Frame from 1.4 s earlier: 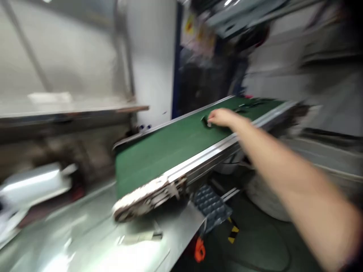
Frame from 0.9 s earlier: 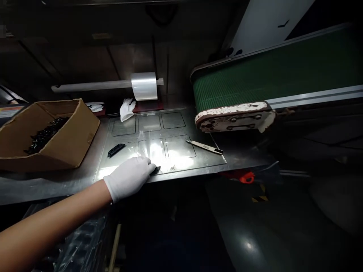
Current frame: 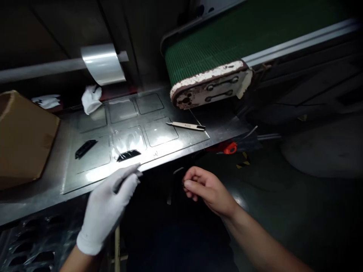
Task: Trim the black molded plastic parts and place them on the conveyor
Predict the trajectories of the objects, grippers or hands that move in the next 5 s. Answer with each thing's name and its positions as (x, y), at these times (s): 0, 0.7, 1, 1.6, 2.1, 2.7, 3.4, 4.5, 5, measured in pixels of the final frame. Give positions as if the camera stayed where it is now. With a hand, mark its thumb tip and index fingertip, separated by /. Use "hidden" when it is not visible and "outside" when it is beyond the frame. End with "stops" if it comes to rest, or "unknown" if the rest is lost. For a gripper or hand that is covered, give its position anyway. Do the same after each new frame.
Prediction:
black molded plastic part: (178, 184) (143, 209) (142, 209) (160, 199) (163, 196) (156, 200) (150, 210) hidden hidden
left hand: (136, 173)/(138, 162) (139, 207)/(153, 211) (137, 207)/(151, 214) (152, 194)/(170, 203) (144, 186)/(150, 178) (139, 185)/(143, 182) (142, 207)/(148, 193) unknown
right hand: (185, 183)/(189, 184) (146, 205)/(154, 202) (146, 207)/(154, 202) (164, 196)/(171, 193) (168, 194)/(174, 191) (160, 197)/(167, 195) (161, 209)/(152, 205) outside (160, 137)/(159, 133)

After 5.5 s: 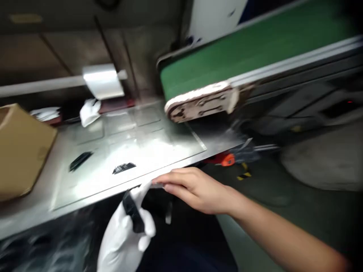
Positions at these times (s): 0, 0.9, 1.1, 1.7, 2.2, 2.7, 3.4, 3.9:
black molded plastic part: hidden (118, 228) (119, 231) (117, 230) (120, 227) (119, 228) (129, 224) (111, 218)
cream utility knife marked A06: (159, 185) (130, 217) (131, 221) (130, 220) (134, 232) (130, 205) (138, 201) (141, 214)
right hand: (161, 187)/(148, 182) (140, 221)/(130, 215) (141, 225)/(131, 218) (139, 224)/(129, 214) (141, 235)/(131, 228) (141, 207)/(131, 198) (147, 200)/(141, 193) (144, 216)/(150, 218)

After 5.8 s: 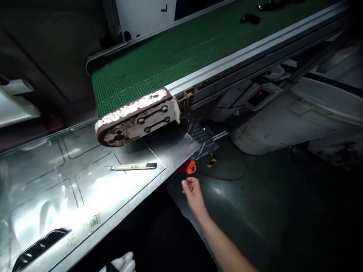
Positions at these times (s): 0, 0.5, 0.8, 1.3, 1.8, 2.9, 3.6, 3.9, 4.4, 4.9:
black molded plastic part: hidden (127, 243) (132, 245) (110, 266) outside (54, 210) (55, 204) stops
black plastic part in clear film: (41, 248) (41, 248) (41, 248) (41, 248) (41, 248) (41, 248) (41, 248) (41, 248) (52, 229) outside
cream utility knife marked A06: (132, 166) (132, 166) (132, 166) (132, 166) (132, 166) (132, 166) (45, 214) (88, 198) (126, 156) (135, 158)
orange air blow gun: (189, 167) (195, 229) (170, 235) (203, 248) (193, 167) hidden (192, 165) stops
right hand: (181, 181)/(180, 177) (195, 237)/(194, 230) (167, 252)/(175, 244) (200, 262)/(192, 240) (184, 169)/(185, 164) (45, 211)/(60, 206) (52, 219)/(47, 214) (97, 192)/(90, 192) (132, 159)/(127, 150) outside

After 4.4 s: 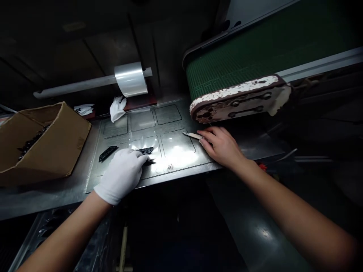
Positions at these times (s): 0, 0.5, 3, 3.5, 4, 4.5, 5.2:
black molded plastic part: outside outside outside outside (198, 155) (162, 217) (161, 211)
black plastic part in clear film: (147, 162) (134, 208) hidden hidden hidden hidden hidden
cream utility knife marked A06: (196, 136) (202, 139) stops
left hand: (142, 163)/(150, 163) (131, 221)/(135, 209) unknown
right hand: (201, 139)/(197, 131) (136, 229)/(142, 228) outside outside (238, 164)/(223, 167) (178, 217)/(174, 219) (170, 203)/(172, 209)

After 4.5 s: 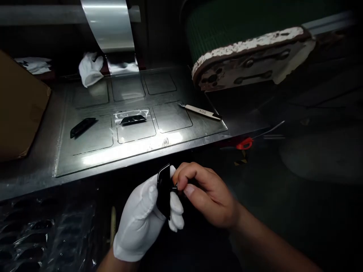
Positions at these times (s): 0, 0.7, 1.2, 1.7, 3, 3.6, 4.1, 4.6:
black molded plastic part: (164, 191) (160, 187) (159, 186) (164, 193) (113, 187) (148, 176) (149, 185) (149, 185)
cream utility knife marked A06: (200, 111) (200, 111) (200, 111) (200, 111) (211, 115) (196, 136) (159, 178) (161, 178)
left hand: (155, 181)/(176, 173) (151, 178)/(169, 170) (146, 182)/(168, 174) (173, 201)/(171, 180) (120, 183)/(126, 165) (146, 176)/(153, 159) (143, 184)/(159, 165) (144, 184)/(163, 167)
right hand: (184, 189)/(180, 192) (173, 176)/(173, 182) (178, 191)/(168, 187) (170, 190)/(172, 191) (192, 109)/(186, 107) (195, 140)/(185, 131) (167, 182)/(154, 176) (168, 182)/(157, 179)

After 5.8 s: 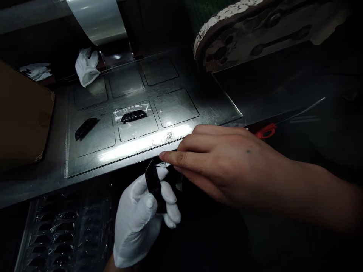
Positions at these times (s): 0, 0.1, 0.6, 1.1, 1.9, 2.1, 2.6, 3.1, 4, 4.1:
black molded plastic part: (154, 185) (155, 187) (162, 186) (141, 178) (139, 186) (140, 185) (170, 181) (169, 183) (168, 186) (166, 186)
cream utility knife marked A06: (167, 165) (167, 166) (170, 163) (172, 177) (170, 182) (171, 180) (209, 108) stops
orange air blow gun: (265, 131) (265, 131) (265, 131) (265, 131) (265, 131) (265, 131) (265, 131) outside (263, 190) (300, 167)
left hand: (152, 190)/(166, 171) (154, 192)/(167, 172) (165, 189)/(171, 173) (139, 178)/(145, 165) (148, 186)/(142, 172) (148, 187)/(142, 172) (177, 167)/(176, 163) unknown
right hand: (177, 170)/(165, 163) (176, 171)/(167, 164) (184, 164)/(177, 161) (179, 182)/(178, 180) (184, 187)/(181, 188) (183, 181)/(180, 178) (224, 143)/(216, 139) (326, 167)/(293, 151) (258, 197)/(252, 188) (283, 174)/(271, 163)

